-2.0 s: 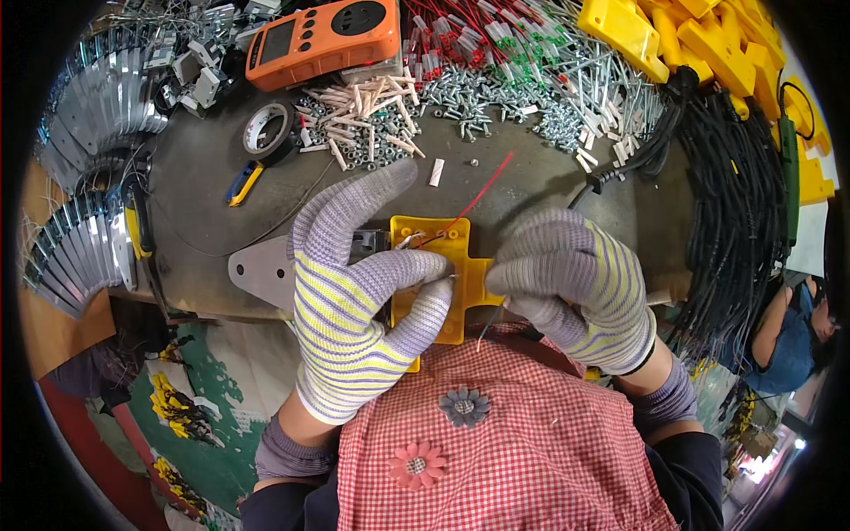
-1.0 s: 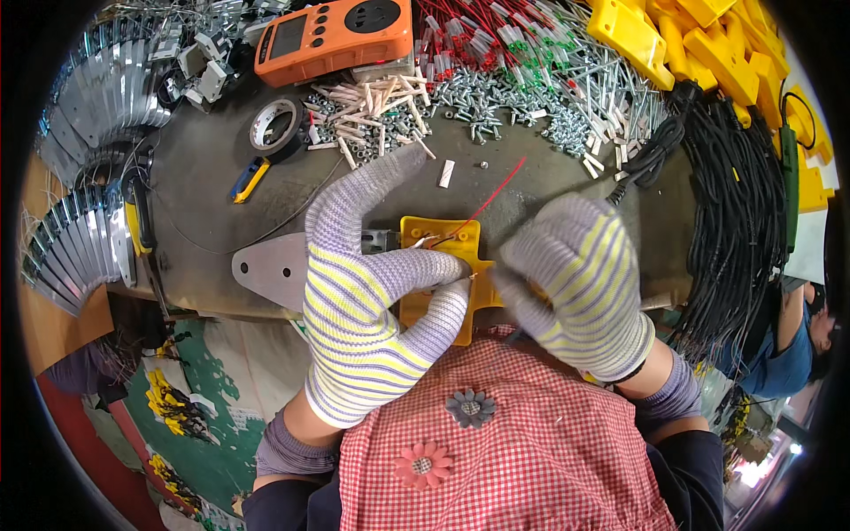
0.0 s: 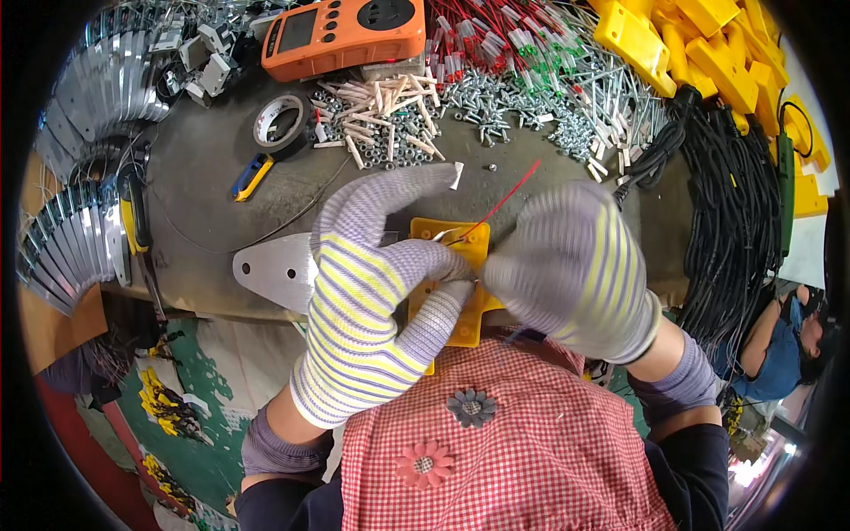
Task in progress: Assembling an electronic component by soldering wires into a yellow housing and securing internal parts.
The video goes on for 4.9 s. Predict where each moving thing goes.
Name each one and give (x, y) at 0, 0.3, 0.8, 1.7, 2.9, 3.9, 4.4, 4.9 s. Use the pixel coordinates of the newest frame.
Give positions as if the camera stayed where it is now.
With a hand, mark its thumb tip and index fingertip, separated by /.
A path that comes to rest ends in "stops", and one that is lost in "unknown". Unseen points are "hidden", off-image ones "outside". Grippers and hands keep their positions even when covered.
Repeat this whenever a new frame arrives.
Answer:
yellow housing with metal heating plate: (454, 250) (455, 248) (456, 260) (445, 279) stops
black power cord: (622, 194) (618, 198) (631, 190) (624, 197) (646, 170) (644, 167) (609, 205) (618, 229)
red indicator lead wire: (507, 196) (507, 196) (507, 196) (525, 206) hidden hidden hidden (509, 271)
white insulated lead wire: (475, 280) (475, 281) (431, 280) hidden hidden hidden hidden (451, 311)
left hand: (435, 285)/(438, 273) (452, 288)/(448, 270) (451, 312)/(444, 296) (509, 213)/(512, 129) (532, 264)/(571, 143) (520, 244)/(559, 130) (522, 258)/(555, 152) (377, 195)/(378, 150)
right hand: (492, 307)/(510, 287) (488, 279)/(498, 266) (543, 304)/(551, 285) (517, 287)/(521, 259) (564, 255)/(554, 239) (573, 270)/(571, 266) (589, 145)/(586, 127) outside

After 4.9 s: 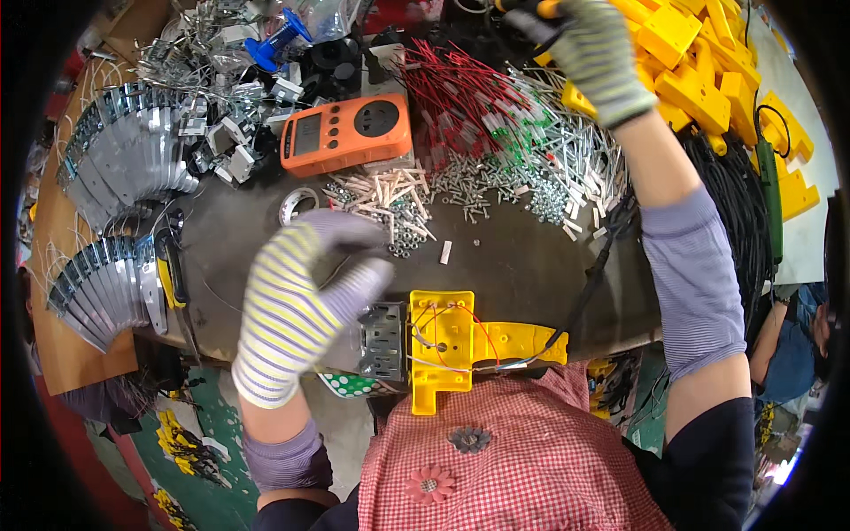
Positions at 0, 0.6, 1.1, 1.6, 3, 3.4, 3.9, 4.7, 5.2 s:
black and orange soldering iron: (538, 8) (634, 305) (623, 292) (619, 282) (578, 260) (592, 244) (594, 248) (479, 249) (487, 262)
thin silver solder wire: (219, 303) (229, 284) (294, 369) (299, 362) (269, 343) (271, 337) (264, 339) (289, 372) (297, 377)
left hand: (375, 277)/(373, 240) (287, 266)/(283, 249) (435, 379)/(443, 366) (422, 367)/(432, 357) (388, 331)/(391, 317) (387, 318)/(386, 303) (385, 320)/(381, 303) (436, 385)/(437, 379) (438, 389)/(441, 381)
right hand: outside (716, 221)/(681, 226) (704, 223)/(672, 214) (700, 219)/(671, 212) (674, 204)/(634, 196) (680, 227)/(674, 187) (683, 209)/(649, 189) (439, 58)/(455, 128) (474, 116)/(464, 135)

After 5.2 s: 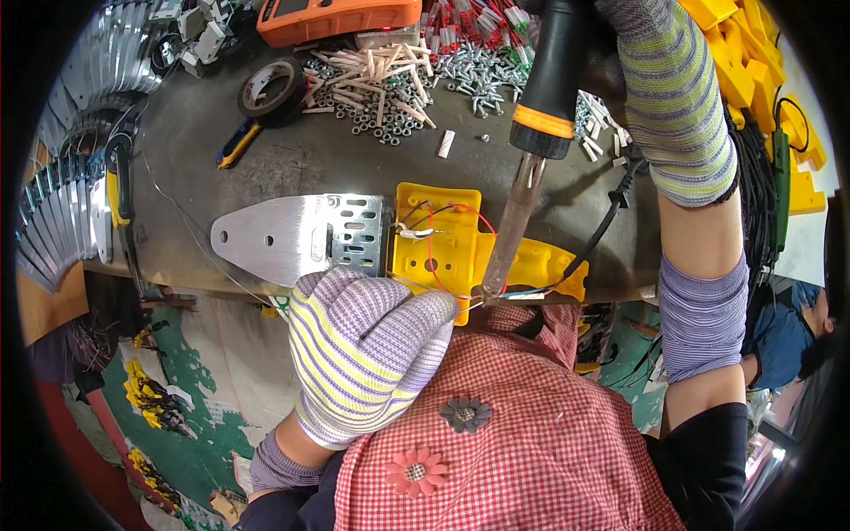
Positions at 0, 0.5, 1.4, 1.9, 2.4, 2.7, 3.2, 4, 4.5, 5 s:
yellow housing with metal heating plate: (436, 246) (436, 246) (436, 246) (436, 246) (436, 246) (436, 246) (443, 243) (439, 244) (449, 218) (441, 227)
black and orange soldering iron: (543, 127) (553, 136) outside outside stops
thin silver solder wire: (239, 284) (239, 289) (214, 166) (205, 173) (200, 242) stops
black power cord: (619, 196) (619, 196) (619, 196) (619, 196) (619, 196) (619, 196) (632, 165) (624, 165) (617, 156) (629, 157)
white insulated lead wire: (438, 289) (438, 289) (438, 289) (438, 289) (438, 289) (438, 289) (483, 286) (462, 267) hidden hidden
left hand: (430, 320)/(438, 307) (437, 321)/(443, 306) (307, 177)/(300, 163) (296, 166)/(293, 152) (283, 183)/(268, 165) (450, 317)/(458, 299) (440, 292)/(445, 285) (432, 288)/(427, 280) (481, 259)/(475, 229) (497, 253)/(538, 201)
right hand: outside outside outside outside (549, 27)/(547, 7) (528, 307)/(530, 264) (514, 300)/(517, 267) (517, 280)/(528, 260) (513, 268)/(519, 236) (536, 293)/(554, 256)

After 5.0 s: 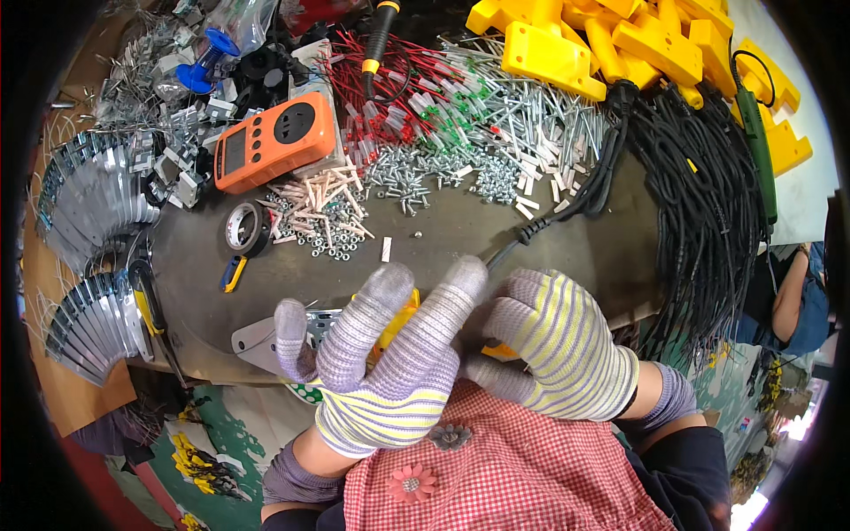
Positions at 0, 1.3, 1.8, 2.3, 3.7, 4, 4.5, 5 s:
thin silver solder wire: (228, 353) (228, 353) (228, 353) (228, 353) (228, 353) (228, 353) (228, 353) (222, 372)
black power cord: (527, 232) (564, 213) (527, 224) (527, 226) (519, 208) stops
small white and metal thermostat switch: hidden hidden hidden hidden hidden (211, 93) (477, 150) hidden
red indicator lead wire: hidden (447, 296) (433, 299) (369, 272) stops
left hand: (429, 340)/(451, 294) (429, 314)/(419, 307) (430, 329)/(423, 315) (417, 329)/(382, 244) (215, 135)/(214, 120) (204, 103)/(201, 88) (158, 126)/(146, 87) (360, 435)/(359, 411)
right hand: (471, 363)/(484, 330) (492, 289)/(485, 272) (459, 308)/(452, 290) (474, 271)/(480, 238) (360, 162)/(342, 133) (205, 95)/(196, 73) (443, 106)/(419, 96) (520, 395)/(492, 381)

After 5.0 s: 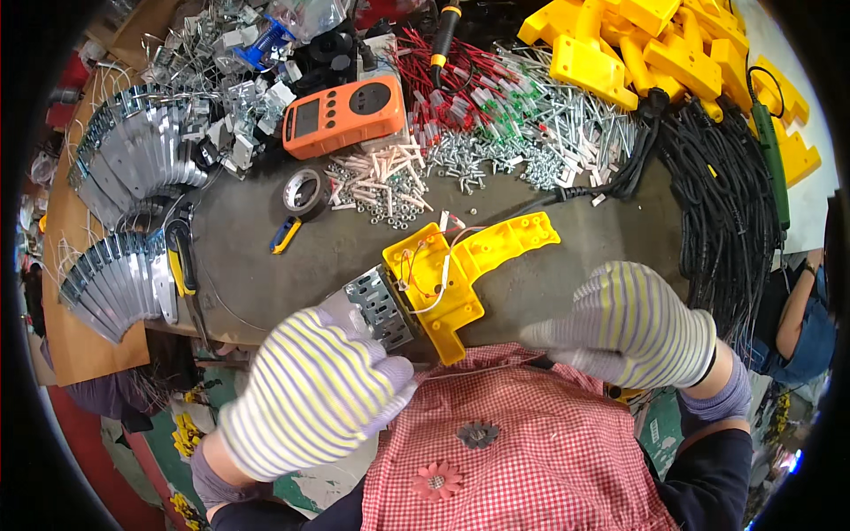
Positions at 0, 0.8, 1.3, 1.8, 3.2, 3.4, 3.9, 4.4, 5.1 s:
yellow housing with metal heating plate: (432, 283) (434, 284) (435, 285) (433, 282) (443, 279) (450, 281) (455, 278) (459, 277) (446, 264)
small white and metal thermostat switch: hidden hidden hidden hidden hidden hidden (519, 342) (472, 335) (439, 297)
right hand: (562, 359)/(538, 342) (580, 276)/(542, 260) (545, 282)/(509, 265) (498, 304)/(485, 277) (456, 351)/(460, 334) (478, 366)/(475, 325) (514, 373)/(530, 311) (498, 353)/(488, 294) (461, 321)/(448, 300)

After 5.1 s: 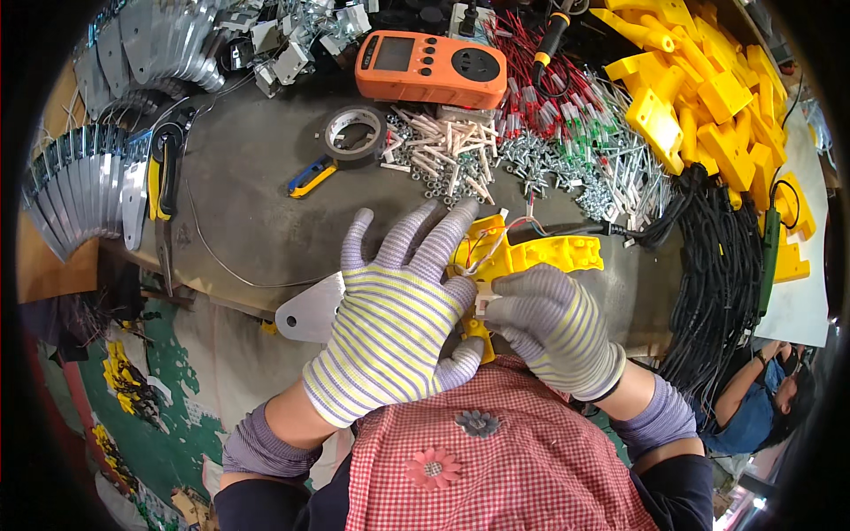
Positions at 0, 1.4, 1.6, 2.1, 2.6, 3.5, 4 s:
yellow housing with metal heating plate: (485, 263) (472, 279) stops
black and orange soldering iron: (558, 21) (638, 34) (709, 104) (644, 222) (616, 225) stops
thin silver solder wire: (247, 283) (218, 258) (209, 257) (238, 268) (266, 259) stops
left hand: (468, 354)/(455, 291) (323, 272)/(322, 256) (314, 277)/(316, 253) (368, 305)/(370, 290) (418, 325)/(424, 307) (358, 246)/(342, 220) (443, 264)/(460, 254)
right hand: (493, 326)/(489, 303) (623, 41)/(632, 19) (726, 119)/(730, 105) (680, 188)/(664, 164) (663, 198)/(646, 162) (662, 202)/(653, 165) (664, 200)/(653, 167)

